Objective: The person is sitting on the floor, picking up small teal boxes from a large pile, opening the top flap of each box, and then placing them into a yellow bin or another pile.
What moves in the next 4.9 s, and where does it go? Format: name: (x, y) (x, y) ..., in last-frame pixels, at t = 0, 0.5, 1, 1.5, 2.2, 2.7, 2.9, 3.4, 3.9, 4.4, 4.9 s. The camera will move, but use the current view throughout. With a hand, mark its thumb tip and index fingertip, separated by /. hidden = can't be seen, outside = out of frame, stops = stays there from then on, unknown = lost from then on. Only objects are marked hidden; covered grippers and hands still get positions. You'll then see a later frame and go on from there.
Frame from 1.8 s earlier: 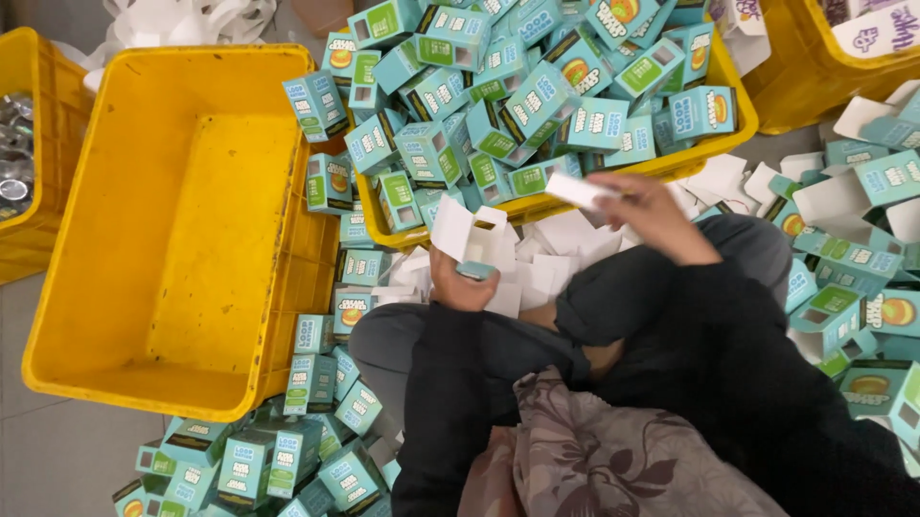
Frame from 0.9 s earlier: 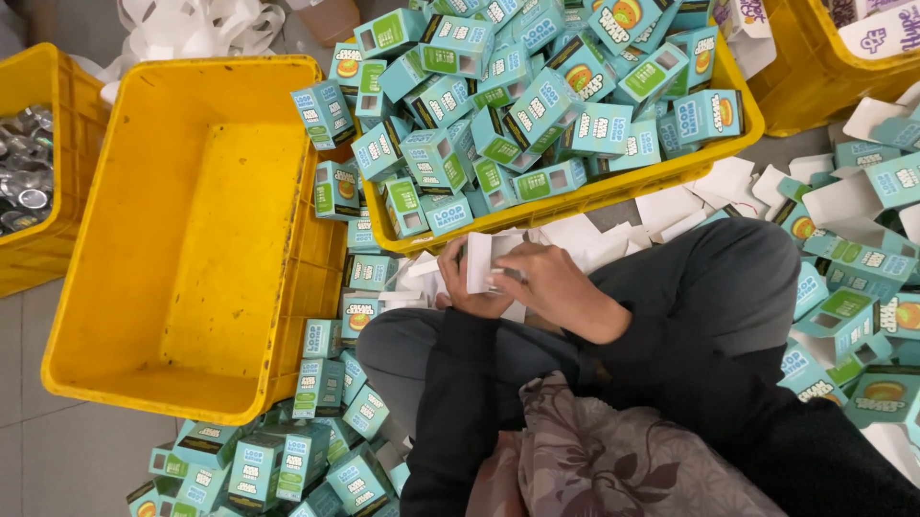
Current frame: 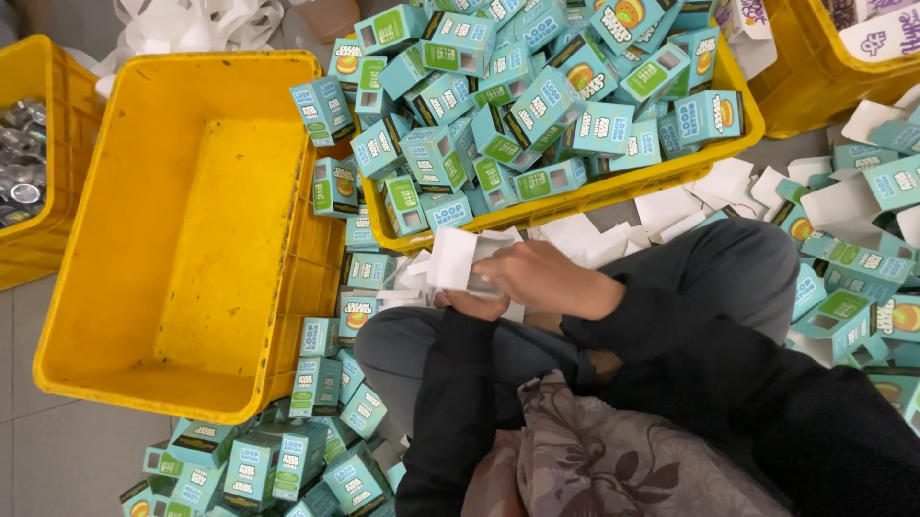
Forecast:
teal carton: (474, 267) (539, 285) (565, 335) (554, 299) (547, 296) (542, 297) (542, 300) (512, 282) (516, 8) (516, 27) (516, 27)
left hand: (512, 273)/(457, 240) (563, 330)/(503, 260) (575, 357)/(551, 310) (558, 318)/(493, 254) (543, 301)/(499, 247) (536, 293)/(522, 255) (537, 293)/(526, 270) (503, 280)/(467, 251) (464, 275)/(432, 260) (466, 273)/(447, 256) (476, 271)/(464, 254)
right hand: (489, 267)/(500, 282) (570, 312)/(573, 240) (601, 339)/(597, 314) (604, 315)/(599, 299) (586, 271)/(559, 256) (562, 292)/(550, 255) (564, 287)/(549, 264) (538, 315)/(535, 266) (514, 243)/(500, 240) (652, 314)/(624, 294) (855, 251)/(888, 228)

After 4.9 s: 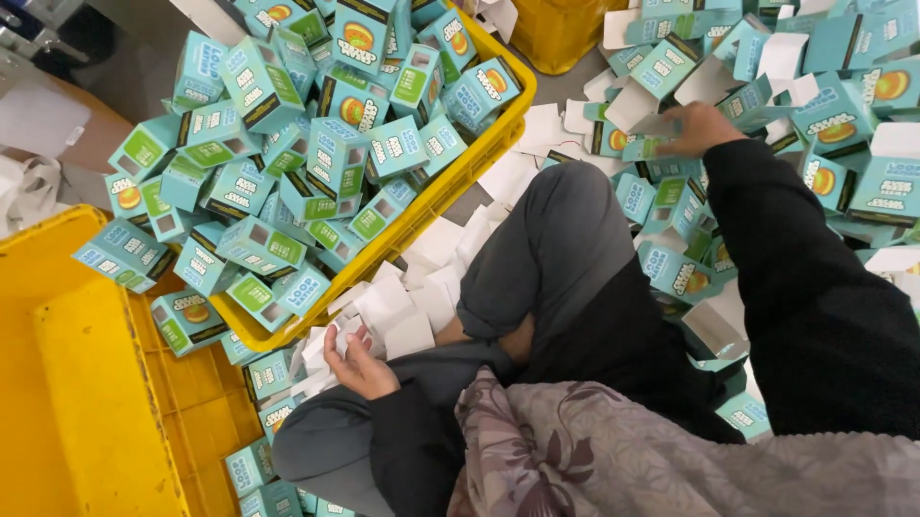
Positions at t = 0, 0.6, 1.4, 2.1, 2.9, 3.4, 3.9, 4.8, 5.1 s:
teal carton: (654, 144) (643, 82) (348, 307) (293, 330) (294, 329) (304, 321) (339, 323) (317, 328) (322, 326)
white folded cardboard insert: hidden hidden hidden (381, 296) (396, 307) (396, 295) (367, 297) (305, 332) (300, 341)
left hand: (348, 336)/(330, 326) (359, 331)/(336, 326) (411, 321)/(359, 309) (327, 352)/(276, 332) (329, 351)/(277, 330) (338, 346)/(290, 325) (367, 327)/(319, 316) (335, 329)/(303, 331) (349, 329)/(303, 325)
right hand: (651, 150)/(664, 119) (641, 118)/(654, 67) (408, 349)/(383, 318) (403, 330)/(373, 292) (405, 320)/(396, 294) (406, 316)/(397, 280) (374, 296)/(358, 278) (313, 328)/(300, 334) (306, 327)/(285, 329)

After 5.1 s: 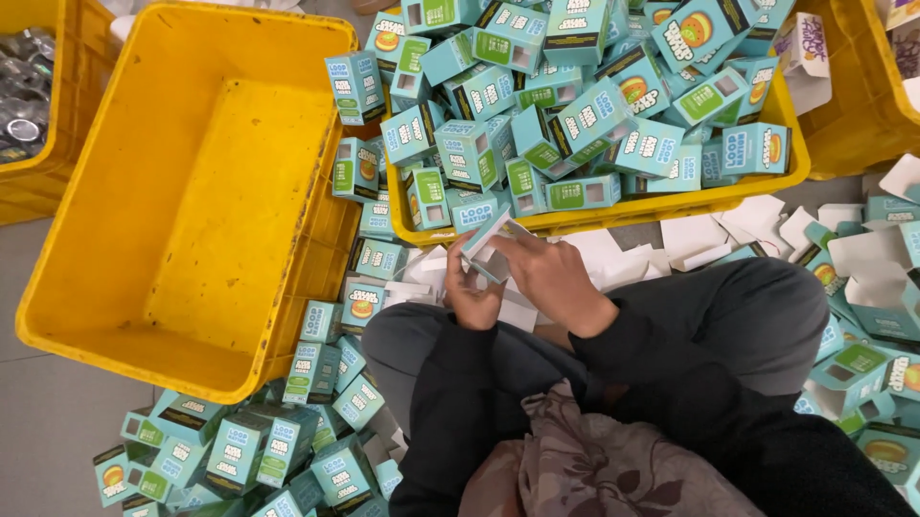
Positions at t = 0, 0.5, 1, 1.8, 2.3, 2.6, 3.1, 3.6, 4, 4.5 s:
teal carton: (492, 248) (494, 254) (499, 258) (568, 329) (570, 338) (559, 305) (565, 305) (563, 306) (560, 307) (568, 307)
left hand: (510, 267)/(479, 237) (502, 266)/(482, 248) (513, 270)/(492, 246) (593, 375)/(545, 305) (588, 369)/(528, 300) (617, 354)/(503, 267) (615, 344)/(511, 263) (615, 339)/(509, 267) (612, 341)/(512, 269) (616, 351)/(521, 264)
right hand: (512, 246)/(489, 235) (511, 261)/(483, 257) (513, 267)/(496, 258) (610, 357)/(598, 290) (618, 352)/(663, 313) (595, 322)/(606, 278) (603, 288)/(598, 275) (597, 287)/(596, 274) (588, 289)/(588, 279) (604, 291)/(597, 278)

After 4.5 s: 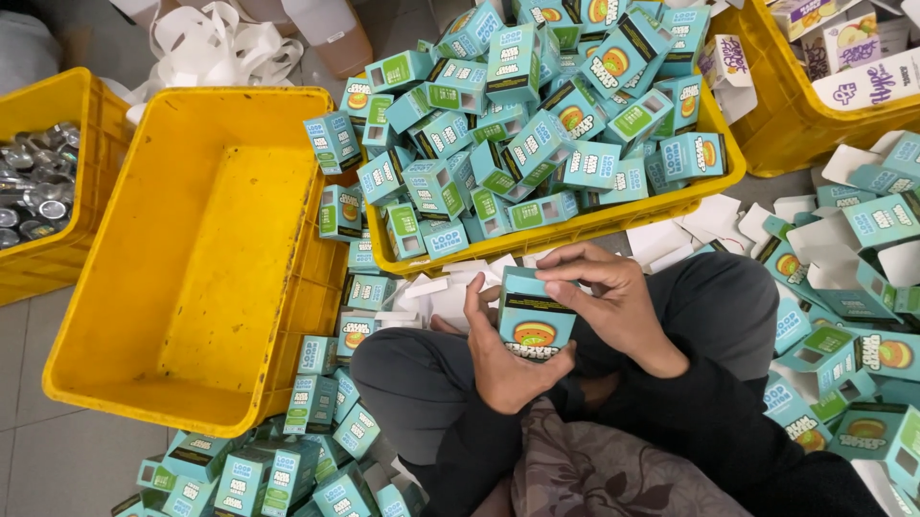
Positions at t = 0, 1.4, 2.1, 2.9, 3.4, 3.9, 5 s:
teal carton: (536, 313) (528, 319) (409, 202) (451, 133) stops
teal carton: (841, 270) (841, 270) (841, 270) (841, 270) outside (833, 178) (420, 255)
left hand: (571, 343)/(478, 273) (531, 306)/(504, 291) (394, 201)/(361, 196) (452, 151)/(384, 151) (455, 230)/(413, 218) (520, 254)/(503, 233) (442, 249)/(406, 249)
right hand: (547, 287)/(539, 276) (526, 295)/(526, 280) (535, 302)/(532, 271) (659, 281)/(662, 268) (875, 288)/outside (809, 215)/(860, 160) (507, 297)/(510, 263)

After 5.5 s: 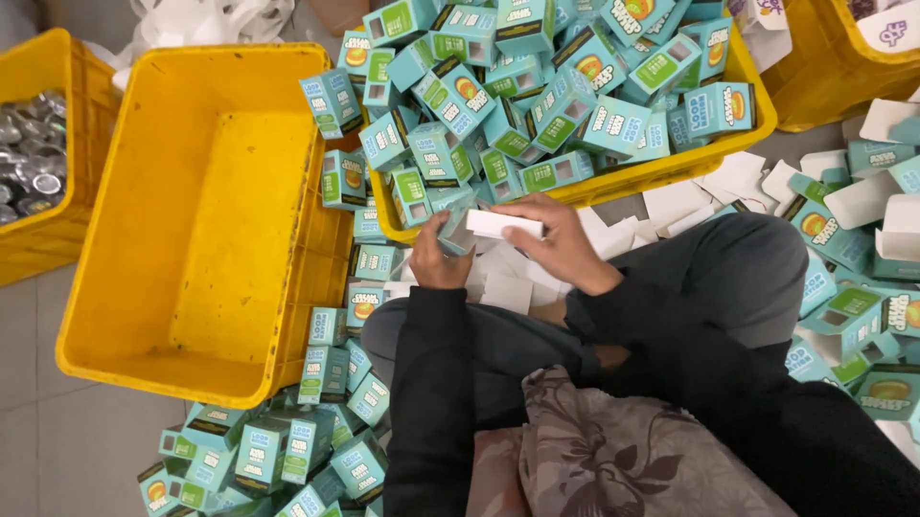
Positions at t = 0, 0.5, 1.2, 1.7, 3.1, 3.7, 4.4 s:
teal carton: (456, 230) (450, 231) (453, 233) (464, 240) (587, 341) (581, 334) (562, 292)
white folded cardboard insert: (503, 225) (465, 236) hidden hidden hidden hidden hidden
left hand: (467, 233)/(447, 216) (460, 229)/(443, 223) (459, 230)/(445, 231) (466, 237)/(454, 232) (605, 360)/(562, 324) (606, 348)/(558, 319) (588, 317)/(506, 247)
right hand: (503, 236)/(495, 210) (449, 241)/(449, 236) (450, 243)/(469, 247) (459, 243)/(459, 250) (613, 344)/(615, 328) (602, 326)/(605, 313) (569, 283)/(579, 267)

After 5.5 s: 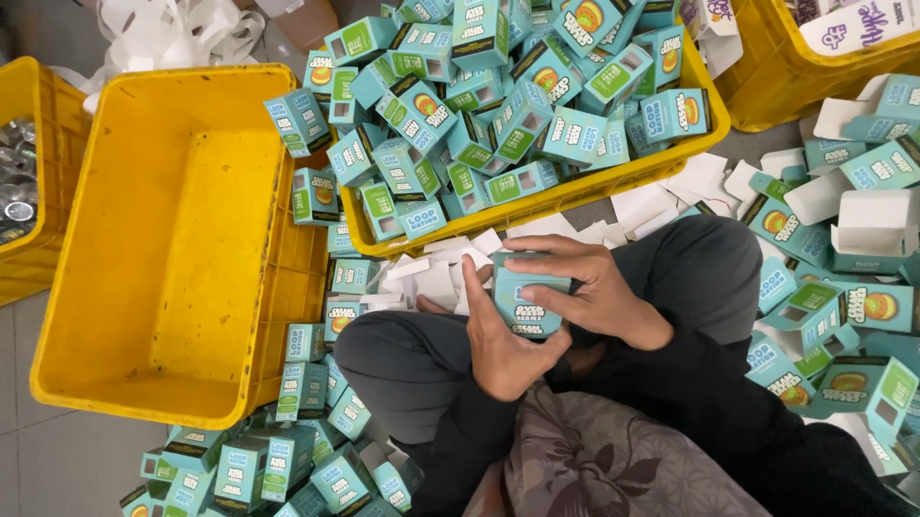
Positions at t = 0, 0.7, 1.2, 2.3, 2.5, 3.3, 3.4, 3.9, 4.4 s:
teal carton: (529, 294) (513, 285) (575, 45) (556, 18) (556, 18) (556, 18) (556, 18) hidden hidden
teal carton: (873, 233) (873, 233) (873, 233) (917, 214) outside (514, 260) (507, 266) (457, 245) (412, 227)
left hand: (560, 321)/(459, 257) (546, 308)/(447, 259) (426, 275)/(393, 250) (440, 282)/(416, 259) (441, 279)/(419, 256) (537, 312)/(519, 257) (531, 319)/(516, 272) (481, 275)/(446, 247) (454, 258)/(412, 242)
right hand: (521, 289)/(507, 262) (523, 295)/(516, 269) (601, 45)/(597, 43) (872, 238)/outside (911, 178)/outside (535, 250)/(526, 176) (534, 262)/(522, 230) (541, 207)/(520, 225) (490, 310)/(493, 284)

